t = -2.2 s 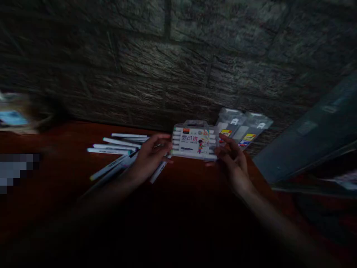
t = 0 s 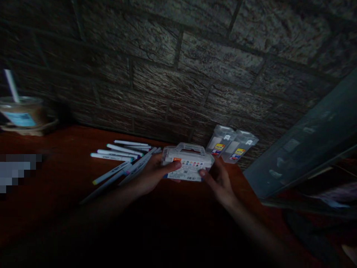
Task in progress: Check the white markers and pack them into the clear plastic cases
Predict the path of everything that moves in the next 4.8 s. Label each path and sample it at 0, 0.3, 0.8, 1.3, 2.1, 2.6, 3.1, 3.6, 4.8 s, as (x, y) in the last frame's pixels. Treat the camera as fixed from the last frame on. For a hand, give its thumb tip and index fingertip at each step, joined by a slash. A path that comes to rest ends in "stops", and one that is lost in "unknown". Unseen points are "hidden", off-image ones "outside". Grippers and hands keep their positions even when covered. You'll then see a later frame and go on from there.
flat marker case with handle and printed label: (187, 164) (190, 165) (191, 161) (187, 164) (196, 163) (201, 160) (189, 155) (186, 165) (192, 158)
left hand: (182, 163)/(184, 157) (182, 171)/(182, 158) (182, 163)/(182, 151) (175, 153)/(178, 156) (184, 170)/(188, 155) (183, 167)/(187, 158) (180, 160)/(180, 151) (173, 151)/(176, 159) (202, 182)/(193, 153)
right hand: (201, 169)/(204, 156) (198, 173)/(201, 163) (200, 168)/(200, 162) (205, 160)/(199, 163) (205, 164)/(204, 157) (207, 165)/(210, 156) (202, 168)/(204, 156) (205, 159)/(201, 163) (192, 182)/(196, 163)

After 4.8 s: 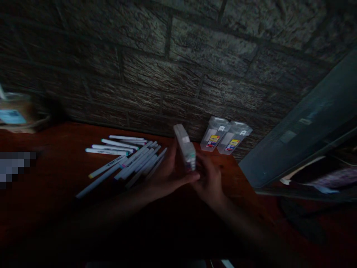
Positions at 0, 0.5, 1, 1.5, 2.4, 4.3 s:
flat marker case with handle and printed label: (185, 149) (211, 139) (228, 152) (223, 155) (222, 156) (236, 155)
tall clear plastic case with hinged lid: (214, 135) (214, 135) (214, 135) (214, 135) (214, 135) (183, 174)
left hand: (195, 171)/(187, 145) (214, 142)/(209, 136) (229, 156)/(227, 146) (217, 163)/(217, 150) (201, 152)/(203, 146) (190, 177)/(184, 165)
right hand: (186, 172)/(189, 153) (222, 146)/(225, 135) (237, 161)/(236, 152) (234, 164)/(233, 155) (238, 166)/(239, 155) (191, 153)/(195, 154)

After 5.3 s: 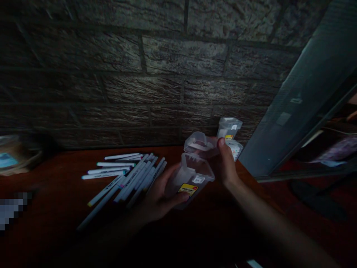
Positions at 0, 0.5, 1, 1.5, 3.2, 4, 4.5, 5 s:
tall clear plastic case with hinged lid: (191, 179) (196, 187) (184, 160) (176, 156) (183, 191) (184, 188) stops
left hand: (188, 196)/(184, 165) (187, 208)/(188, 173) (173, 169)/(166, 162) (164, 165)/(162, 150) (179, 188)/(184, 170) (144, 158)/(149, 159) (111, 192)/(107, 194) (65, 184)/(57, 188)
right hand: (221, 138)/(202, 141) (213, 137)/(205, 149) (207, 141)/(198, 140) (200, 149)/(196, 145) unknown

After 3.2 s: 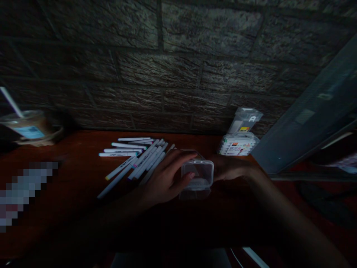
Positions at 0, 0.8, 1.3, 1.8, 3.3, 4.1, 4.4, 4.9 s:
white marker with yellow ends: (120, 168) hidden hidden hidden (187, 139) (189, 145) (190, 146) (189, 139)
left hand: (191, 173)/(199, 156) (157, 141)/(161, 142) (125, 169)/(121, 171) (86, 156)/(79, 159) (168, 137)/(174, 134) (179, 145)/(177, 143) (178, 144)/(178, 143) (170, 136)/(174, 134)

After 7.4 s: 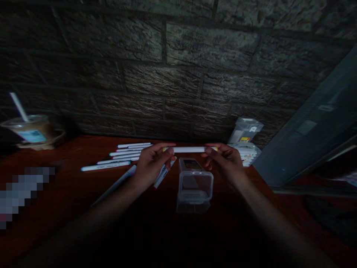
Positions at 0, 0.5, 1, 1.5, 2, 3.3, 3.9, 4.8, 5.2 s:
white marker with yellow ends: (190, 150) (189, 142) (188, 147) (188, 146) (189, 149) (187, 148) (189, 152) (187, 149) (187, 147)
left hand: (174, 149)/(176, 146) (180, 143)/(178, 142) (170, 145)/(174, 143) (166, 144)/(173, 141) (173, 149)/(175, 146) (166, 144)/(172, 143) (175, 152)/(174, 150) (169, 146)/(172, 145) (165, 144)/(171, 143)
right hand: (207, 149)/(205, 146) (201, 142)/(204, 141) (208, 146)/(203, 144) (212, 144)/(204, 143) (207, 147)/(204, 147) (210, 146)/(204, 145) (204, 150)/(205, 150) (207, 147)/(205, 148) (211, 145)/(206, 144)

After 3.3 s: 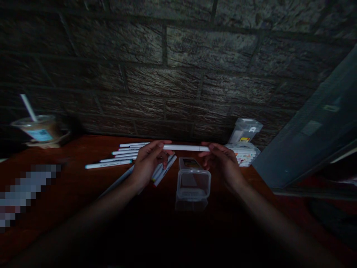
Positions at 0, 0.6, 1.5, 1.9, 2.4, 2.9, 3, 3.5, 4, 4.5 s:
white marker with yellow ends: (186, 147) (188, 151) (187, 149) (187, 147) (187, 148) (189, 154) (187, 155) (188, 154) (187, 151) (186, 149)
left hand: (166, 144)/(171, 143) (175, 151)/(174, 150) (169, 146)/(172, 145) (165, 144)/(171, 143) (168, 146)/(172, 143) (178, 156)/(174, 154) (178, 157)/(175, 155) (175, 152)/(176, 152) (173, 149)/(174, 146) (175, 146)/(175, 141)
right hand: (209, 146)/(203, 145) (203, 150)/(203, 150) (206, 147)/(204, 148) (210, 145)/(204, 144) (207, 148)/(206, 146) (200, 156)/(206, 154) (199, 156)/(206, 154) (201, 153)/(202, 150) (203, 150)/(201, 148) (199, 156)/(198, 149)

